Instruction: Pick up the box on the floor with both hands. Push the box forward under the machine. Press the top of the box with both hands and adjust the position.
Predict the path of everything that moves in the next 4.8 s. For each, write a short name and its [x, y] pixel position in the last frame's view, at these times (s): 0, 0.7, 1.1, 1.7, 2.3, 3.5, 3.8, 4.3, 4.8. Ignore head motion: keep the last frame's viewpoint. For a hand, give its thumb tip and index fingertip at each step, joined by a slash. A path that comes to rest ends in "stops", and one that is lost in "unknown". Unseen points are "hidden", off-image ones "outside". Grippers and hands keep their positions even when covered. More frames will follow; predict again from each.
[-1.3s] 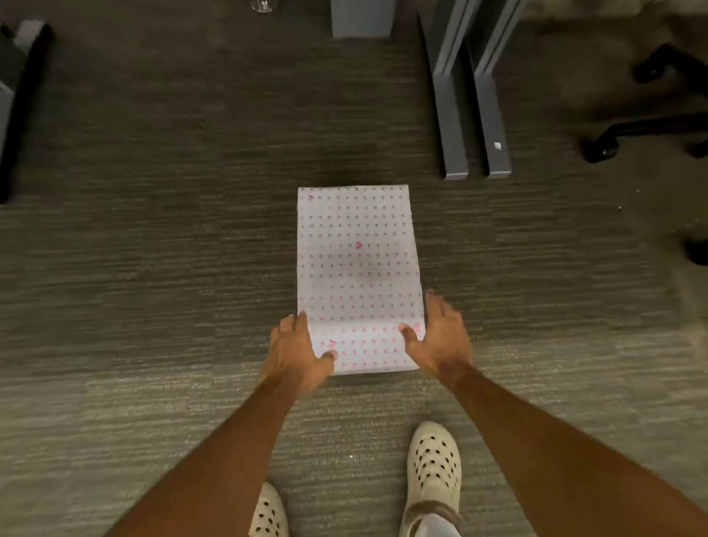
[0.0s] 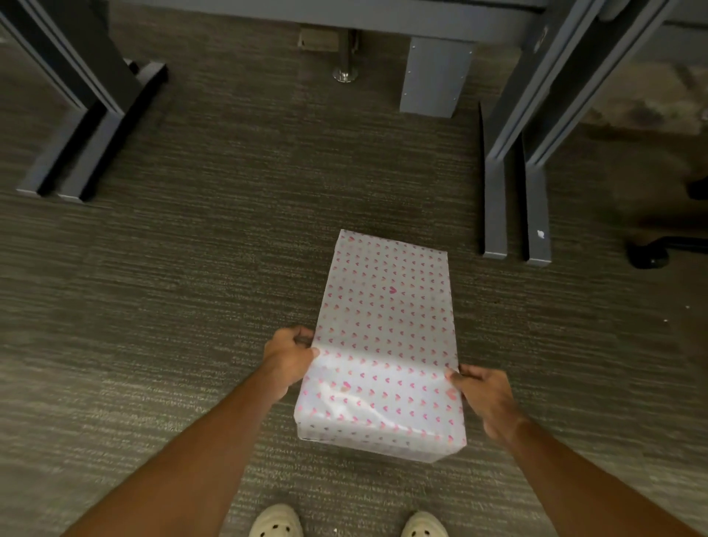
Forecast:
white box with pink heart pattern: [386, 338] [384, 247] [395, 214] [404, 190] stops
left hand: [315, 348]/[318, 338] [321, 259]/[323, 251] [339, 223]/[341, 213] [352, 192]/[356, 185] [354, 193]/[358, 186] [402, 184]/[387, 130] [404, 182]/[386, 126] [406, 183]/[390, 127] [393, 191]/[375, 154]
right hand: [446, 375]/[444, 369] [435, 268]/[434, 268] [439, 228]/[441, 229] [445, 203]/[449, 204] [444, 199]/[447, 201] [417, 181]/[452, 140] [416, 179]/[450, 135] [421, 178]/[456, 133] [430, 186]/[461, 149]

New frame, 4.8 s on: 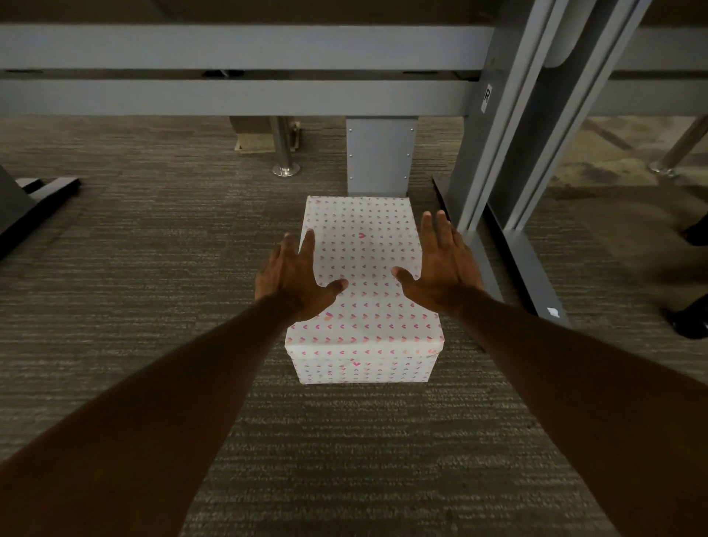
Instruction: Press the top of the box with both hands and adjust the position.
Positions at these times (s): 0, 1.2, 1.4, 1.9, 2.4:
white box with pink heart pattern: [363, 285] [397, 267] [409, 263] [423, 264] [431, 263]
left hand: [342, 282]/[310, 236] [332, 278]/[331, 269] [344, 274]/[342, 265] [359, 275]/[357, 263] [369, 273]/[364, 263]
right hand: [394, 269]/[427, 215] [450, 263]/[451, 264] [462, 266]/[458, 265] [481, 274]/[472, 266] [486, 275]/[482, 266]

